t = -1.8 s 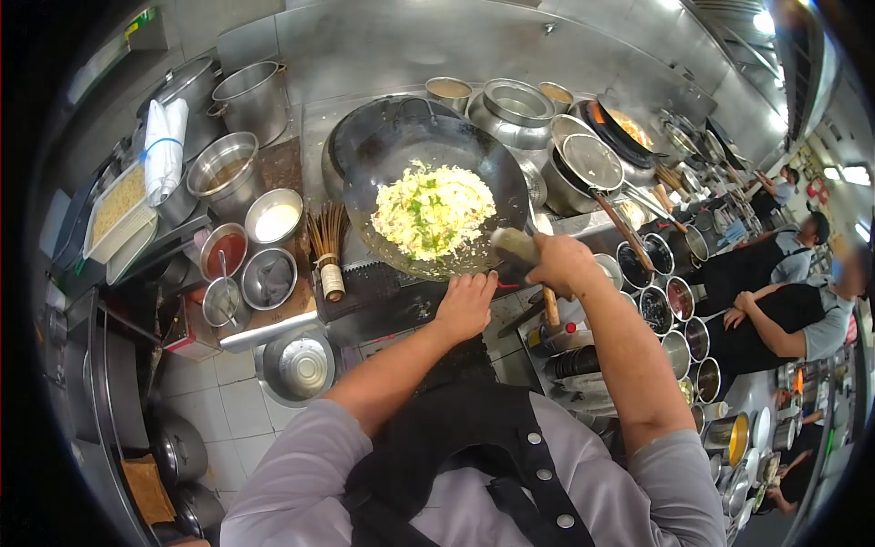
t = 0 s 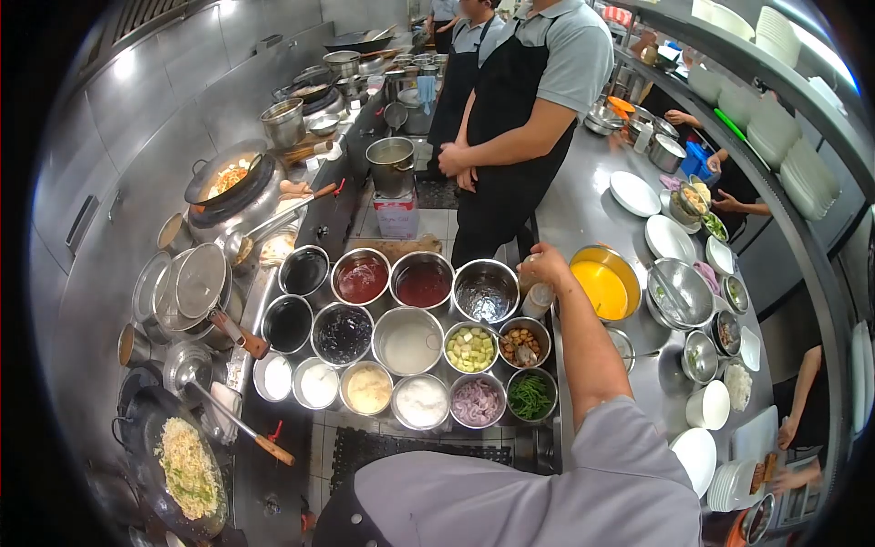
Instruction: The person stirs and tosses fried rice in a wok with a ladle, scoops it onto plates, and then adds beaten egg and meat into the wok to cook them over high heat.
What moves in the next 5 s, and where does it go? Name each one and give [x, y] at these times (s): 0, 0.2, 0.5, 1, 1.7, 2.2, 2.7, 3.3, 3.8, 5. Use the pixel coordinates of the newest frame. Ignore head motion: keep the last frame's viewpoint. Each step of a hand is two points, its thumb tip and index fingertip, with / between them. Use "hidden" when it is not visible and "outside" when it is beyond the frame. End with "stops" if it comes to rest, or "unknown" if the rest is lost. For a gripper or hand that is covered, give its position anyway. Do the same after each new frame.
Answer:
black wok: hidden [170, 458] [163, 468] [135, 473] [117, 423] [117, 426] [116, 438] [116, 427] [115, 432] [119, 449]
steel ladle with wooden handle: [228, 413] [228, 413] [228, 413] [228, 413] [228, 413] [228, 413] [228, 413] [228, 413] [228, 413] [130, 439]
fried rice: hidden [182, 462] [170, 472] [146, 478] [123, 429] [123, 433] [122, 444] [122, 433] [122, 438] [125, 457]

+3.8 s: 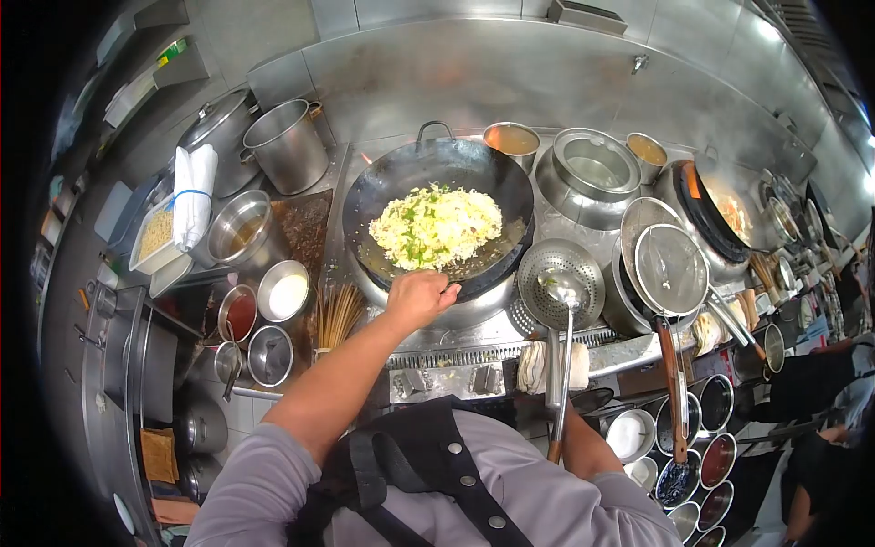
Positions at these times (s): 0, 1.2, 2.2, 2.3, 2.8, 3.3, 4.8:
black wok: [437, 211] [418, 234] [408, 235] [411, 227] [410, 227] [409, 241] [404, 216]
steel ladle with wooden handle: [567, 353] [518, 337] [474, 350] [471, 326] [467, 305] [464, 301] [434, 287]
fried rice: [435, 227] [410, 246] [404, 238] [412, 236] [411, 235] [416, 221] [389, 226]
left hand: [458, 286]/[436, 291] [453, 299]/[430, 308] [433, 330]/[410, 334] [440, 318]/[419, 323] [440, 330]/[419, 334] [432, 343]/[412, 349] [423, 312]/[415, 275]
right hand: [533, 382]/[538, 385] [565, 441]/[569, 388] [531, 429]/[527, 386] [520, 401]/[520, 362] [508, 387]/[507, 348] [512, 382]/[508, 344] [467, 330]/[465, 310]

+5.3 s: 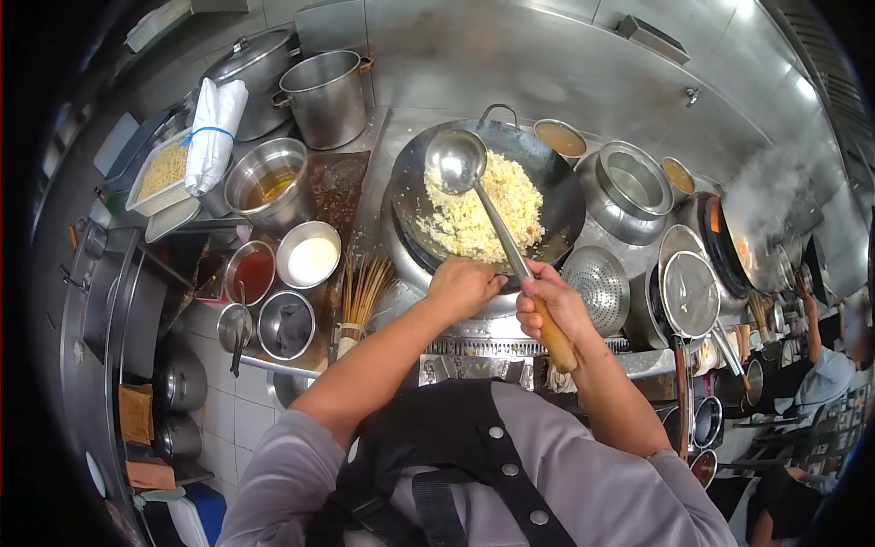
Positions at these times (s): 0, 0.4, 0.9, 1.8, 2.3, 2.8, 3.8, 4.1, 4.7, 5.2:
black wok: [485, 196] [490, 193] [498, 215] [502, 217] [496, 218] [495, 239] [493, 239] [492, 242] [498, 228] [501, 220]
steel ladle with wooden handle: [503, 239] [536, 216] [546, 298] [568, 320] [557, 294] [564, 292] [588, 285] [566, 278] [583, 289] [570, 308]
fried rice: [481, 206] [483, 199] [500, 233] [493, 235] [490, 228] [494, 217] [492, 229] [493, 223] [488, 235] [488, 240]
left hand: [501, 276]/[482, 279] [499, 276]/[481, 279] [518, 298]/[496, 303] [514, 304]/[490, 307] [501, 322]/[479, 324] [493, 355]/[468, 356] [494, 342]/[467, 345] [497, 344]/[473, 346] [504, 325]/[477, 328] [515, 310]/[489, 313]
right hand: [524, 277]/[516, 262] [543, 249]/[550, 225] [586, 372]/[583, 329] [594, 376]/[586, 343] [578, 352]/[574, 321] [583, 358]/[579, 325] [615, 372]/[605, 335] [588, 343]/[583, 310] [617, 374]/[605, 338] [603, 359]/[590, 332]

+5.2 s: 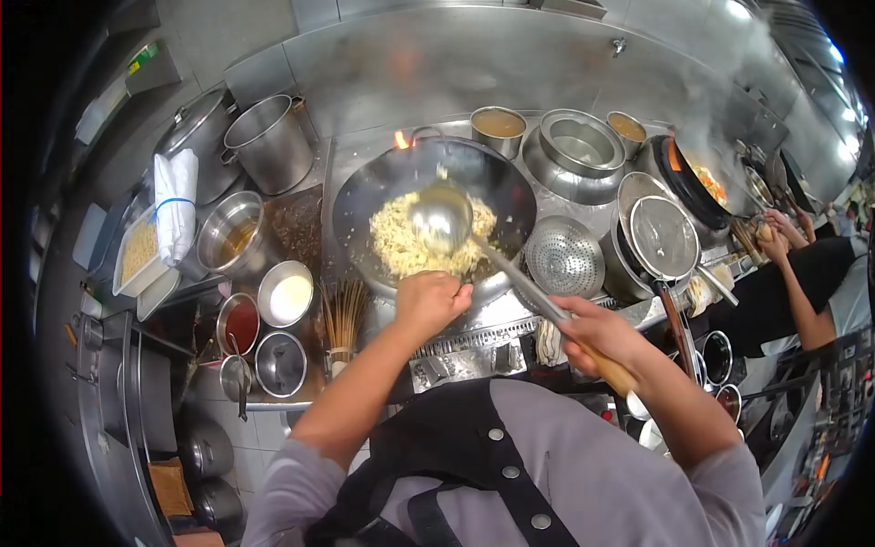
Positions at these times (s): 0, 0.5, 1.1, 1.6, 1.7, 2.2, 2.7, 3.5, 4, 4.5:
black wok: [433, 213] [429, 201] [427, 201] [427, 201] [427, 201] [427, 201] [424, 194] [428, 198] [429, 197] [441, 244]
steel ladle with wooden handle: [518, 278] [507, 248] [479, 242] [500, 252] [490, 273] [461, 228] [446, 201] [478, 231] [454, 249] [493, 267]
fried rice: [429, 235] [427, 218] [420, 216] [416, 220] [420, 216] [416, 215] [418, 209] [422, 209] [426, 209] [442, 208]
left hand: [471, 294]/[449, 303] [461, 271]/[441, 279] [417, 364]/[408, 348] [385, 377]/[379, 370] [382, 377]/[377, 370] [418, 298]/[410, 285] [451, 270]/[434, 277] [457, 268]/[440, 278] [457, 267]/[440, 279] [471, 339]/[448, 347]
right hand: [563, 319]/[547, 297] [514, 300]/[521, 265] [505, 290]/[502, 265] [541, 303]/[526, 278] [528, 307]/[512, 289] [479, 256]/[471, 244] [461, 216]/[459, 210] [503, 268]/[500, 250] [501, 299]/[487, 260] [541, 336]/[535, 294]

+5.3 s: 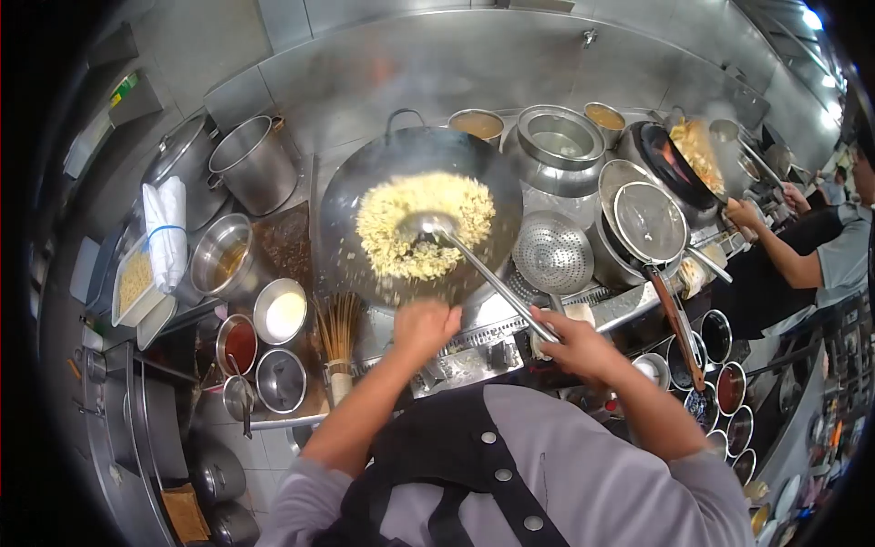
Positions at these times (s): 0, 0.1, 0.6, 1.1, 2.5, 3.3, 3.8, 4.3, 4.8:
black wok: [420, 219] [422, 248] [424, 247] [419, 232] [411, 204] [416, 245] [420, 234] [419, 226] [412, 214]
steel ladle with wooden handle: [494, 279] [487, 272] [496, 282] [521, 255] [473, 257] [477, 273] [493, 292] [505, 308] [534, 238]
fried rice: [424, 224] [419, 212] [414, 204] [416, 209] [401, 212] [408, 216] [414, 209] [418, 219] [407, 230]
left hand: [460, 317]/[440, 326] [458, 347]/[436, 355] [457, 350]/[433, 360] [453, 321]/[430, 329] [439, 270]/[426, 279] [455, 338]/[434, 347] [452, 335]/[429, 345] [453, 318]/[428, 329] [450, 284]/[429, 295]
right hand: [549, 353]/[542, 315] [541, 345]/[533, 305] [553, 356]/[544, 316] [560, 342]/[559, 302] [494, 288]/[489, 275] [541, 344]/[530, 303] [558, 360]/[547, 315] [574, 371]/[561, 333] [546, 311]/[551, 275]

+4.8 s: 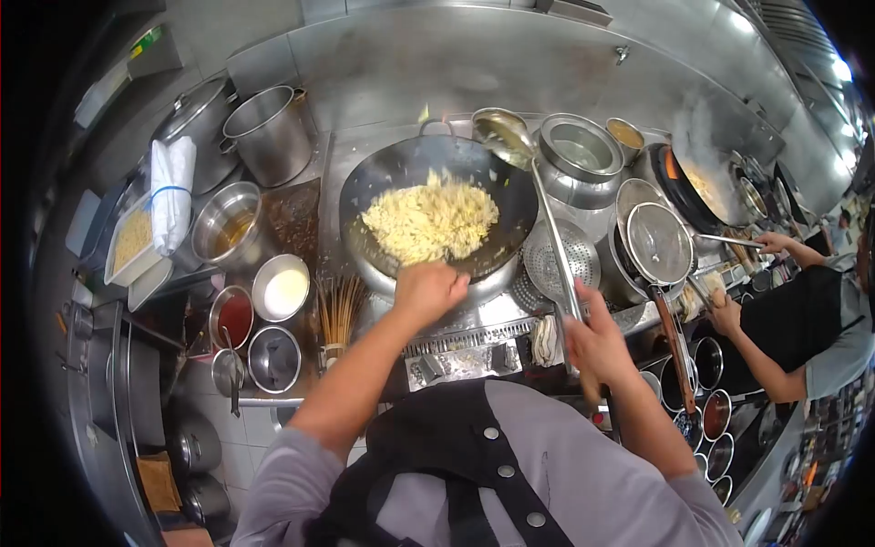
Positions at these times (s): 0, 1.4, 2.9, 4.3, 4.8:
steel ladle with wooden handle: [558, 246] [457, 239] [519, 291] [496, 249] [466, 252]
fried rice: [429, 222] [419, 200] [452, 223] [430, 216] [420, 215]
left hand: [467, 281]/[444, 290] [452, 270]/[439, 272] [477, 289]/[455, 300] [466, 266]/[448, 274] [283, 354]/[256, 336]
right hand: [561, 320]/[569, 285] [483, 271]/[473, 256] [565, 359]/[559, 323] [502, 294]/[509, 270] [492, 296]/[486, 271]

